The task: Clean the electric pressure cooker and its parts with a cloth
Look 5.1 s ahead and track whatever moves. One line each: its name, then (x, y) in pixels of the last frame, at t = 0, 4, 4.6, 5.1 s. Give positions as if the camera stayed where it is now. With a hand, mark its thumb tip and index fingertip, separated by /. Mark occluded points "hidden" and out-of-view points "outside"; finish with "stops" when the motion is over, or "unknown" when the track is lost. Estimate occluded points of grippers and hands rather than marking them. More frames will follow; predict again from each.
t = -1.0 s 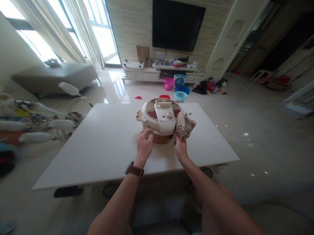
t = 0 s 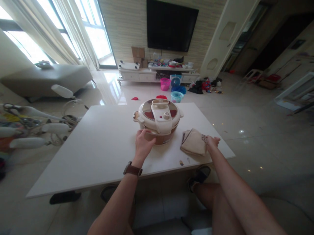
beige patterned cloth: (194, 142) (193, 144) (177, 156) (127, 131)
left hand: (154, 138)/(151, 134) (152, 131)/(147, 126) (172, 150)/(176, 150) (125, 129)/(123, 126)
right hand: (203, 133)/(204, 132) (198, 138)/(203, 136) (179, 149)/(176, 141) (177, 135)/(179, 133)

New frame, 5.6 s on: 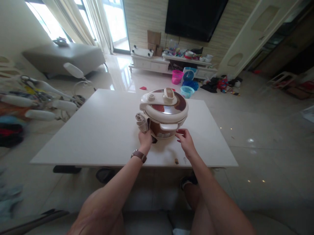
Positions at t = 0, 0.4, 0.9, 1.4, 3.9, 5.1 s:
beige patterned cloth: (143, 123) (156, 133) (165, 138) (182, 147) (183, 130) (200, 144)
left hand: (151, 130)/(151, 127) (162, 140)/(160, 138) (172, 143)/(171, 143) (180, 145)/(181, 141) (150, 125)/(149, 125) (154, 127)/(154, 133)
right hand: (176, 134)/(178, 131) (179, 131)/(181, 129) (185, 129)/(186, 128) (189, 139)/(186, 140) (187, 127)/(186, 124) (190, 123)/(189, 121)

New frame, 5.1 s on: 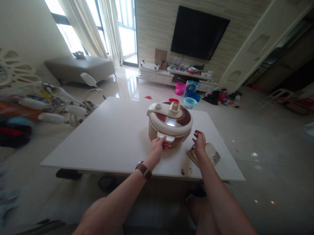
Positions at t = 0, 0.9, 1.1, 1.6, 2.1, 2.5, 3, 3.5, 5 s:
electric pressure cooker body: (169, 133) (159, 139) (158, 139) (158, 140) (158, 141) (158, 140) (159, 139) (159, 139) (155, 138)
pressure cooker lid: (171, 117) (160, 121) stops
left hand: (164, 135)/(163, 141) (142, 134)/(142, 136) (141, 131)/(140, 135) (138, 132)/(136, 127) (138, 132)/(138, 126) (138, 132)/(137, 126) (139, 131)/(138, 123) (139, 130)/(138, 123) (141, 131)/(141, 122)
right hand: (197, 133)/(195, 131) (189, 124)/(186, 121) (189, 125)/(187, 122) (189, 134)/(187, 130) (185, 133)/(185, 129) (184, 132)/(184, 130) (184, 133)/(184, 130) (185, 132)/(187, 131) (154, 109)/(162, 106)

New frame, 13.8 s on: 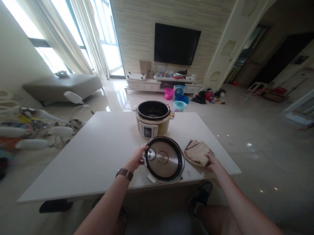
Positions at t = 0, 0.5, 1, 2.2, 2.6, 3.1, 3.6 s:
beige patterned cloth: (198, 153) (177, 142) (166, 152) (162, 155) (181, 147) (165, 148) (169, 150)
right hand: (203, 155)/(203, 153) (178, 156)/(176, 150) (167, 166)/(159, 152) (163, 167)/(153, 163) (184, 145)/(181, 141) (166, 156)/(160, 148) (171, 159)/(166, 153)

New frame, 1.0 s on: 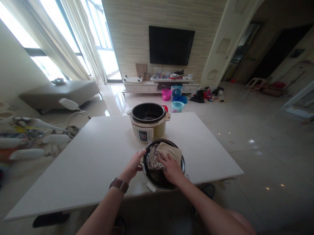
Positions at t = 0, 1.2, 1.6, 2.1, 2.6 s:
beige patterned cloth: (163, 155) (158, 159) (178, 150) (162, 151) (166, 153)
right hand: (165, 170)/(157, 156) (160, 173)/(150, 169) (181, 147)/(178, 143) (163, 160)/(157, 152) (168, 163)/(164, 156)

